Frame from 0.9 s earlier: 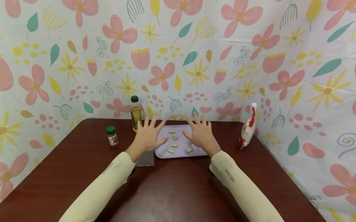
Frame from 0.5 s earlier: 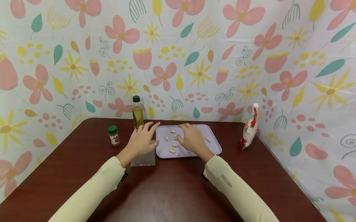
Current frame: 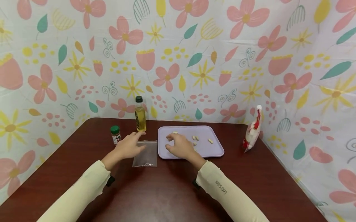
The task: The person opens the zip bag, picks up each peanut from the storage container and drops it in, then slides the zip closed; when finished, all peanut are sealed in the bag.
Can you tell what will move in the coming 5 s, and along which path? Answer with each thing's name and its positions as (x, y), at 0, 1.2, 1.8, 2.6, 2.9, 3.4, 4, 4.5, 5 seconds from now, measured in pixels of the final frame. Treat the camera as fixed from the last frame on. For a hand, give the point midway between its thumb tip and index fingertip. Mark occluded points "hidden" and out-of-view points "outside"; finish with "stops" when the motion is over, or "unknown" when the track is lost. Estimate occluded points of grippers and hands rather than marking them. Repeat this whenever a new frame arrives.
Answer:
clear plastic zip bag: (146, 154) (144, 152) (145, 154) (145, 158) (151, 157) (162, 155) (174, 157) (176, 158) (175, 162)
left hand: (152, 140) (143, 143) (142, 146) (144, 146) (150, 147) (162, 144) (173, 143) (177, 143) (178, 143)
right hand: (171, 141) (156, 151) (157, 151) (168, 145) (172, 144) (181, 142) (190, 145) (192, 146) (190, 144)

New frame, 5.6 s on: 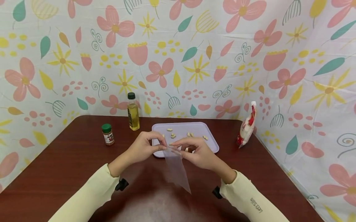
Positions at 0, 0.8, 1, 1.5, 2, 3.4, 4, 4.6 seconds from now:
clear plastic zip bag: (176, 167) (168, 168) (167, 168) (167, 169) (173, 170) (187, 163) (181, 167) (172, 174)
left hand: (172, 147) (176, 146) (175, 145) (174, 148) (174, 148) (173, 152) (175, 152) (172, 155)
right hand: (182, 149) (179, 151) (179, 150) (177, 153) (179, 152) (187, 150) (190, 150) (185, 158)

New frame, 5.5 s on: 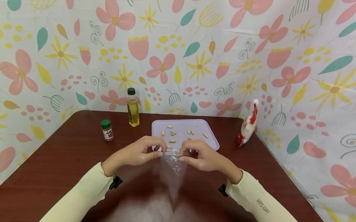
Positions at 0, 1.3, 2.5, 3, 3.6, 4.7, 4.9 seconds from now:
clear plastic zip bag: (174, 172) (161, 147) (157, 147) stops
left hand: (169, 154) (178, 142) (172, 142) (170, 142) stops
right hand: (187, 160) (177, 154) (180, 150) (184, 144) (181, 141) (175, 146) (175, 147)

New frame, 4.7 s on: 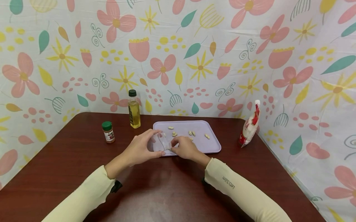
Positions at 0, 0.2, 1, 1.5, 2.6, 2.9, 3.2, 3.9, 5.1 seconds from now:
peanut in shell: hidden hidden (171, 149) (173, 145) (179, 137) (177, 135) (174, 136) (171, 139) hidden
right hand: (176, 147) (176, 148) (177, 150) (180, 146) (186, 138) (183, 135) (180, 136) (178, 138) (182, 140)

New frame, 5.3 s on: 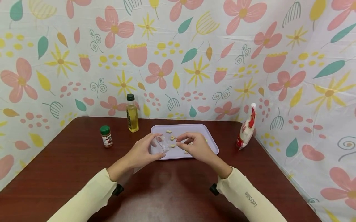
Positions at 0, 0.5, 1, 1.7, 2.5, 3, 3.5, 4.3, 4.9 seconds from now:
peanut in shell: (187, 151) (187, 151) (187, 151) (187, 151) (187, 152) (187, 151) (188, 150) (185, 147) (183, 145)
right hand: (182, 143) (187, 144) (191, 144) (192, 146) (193, 151) (195, 153) (195, 152) (192, 148) (191, 146)

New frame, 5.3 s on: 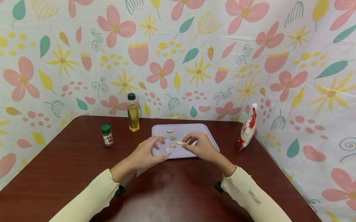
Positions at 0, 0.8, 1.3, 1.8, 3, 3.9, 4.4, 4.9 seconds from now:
peanut in shell: (180, 143) (168, 142) (166, 145) (166, 147) hidden hidden hidden hidden
left hand: (173, 148) (173, 147) (171, 146) (171, 146) (170, 145) (168, 145) stops
right hand: (188, 145) (177, 144) (174, 145) (173, 145) (176, 144) (181, 138) (181, 141) (179, 144)

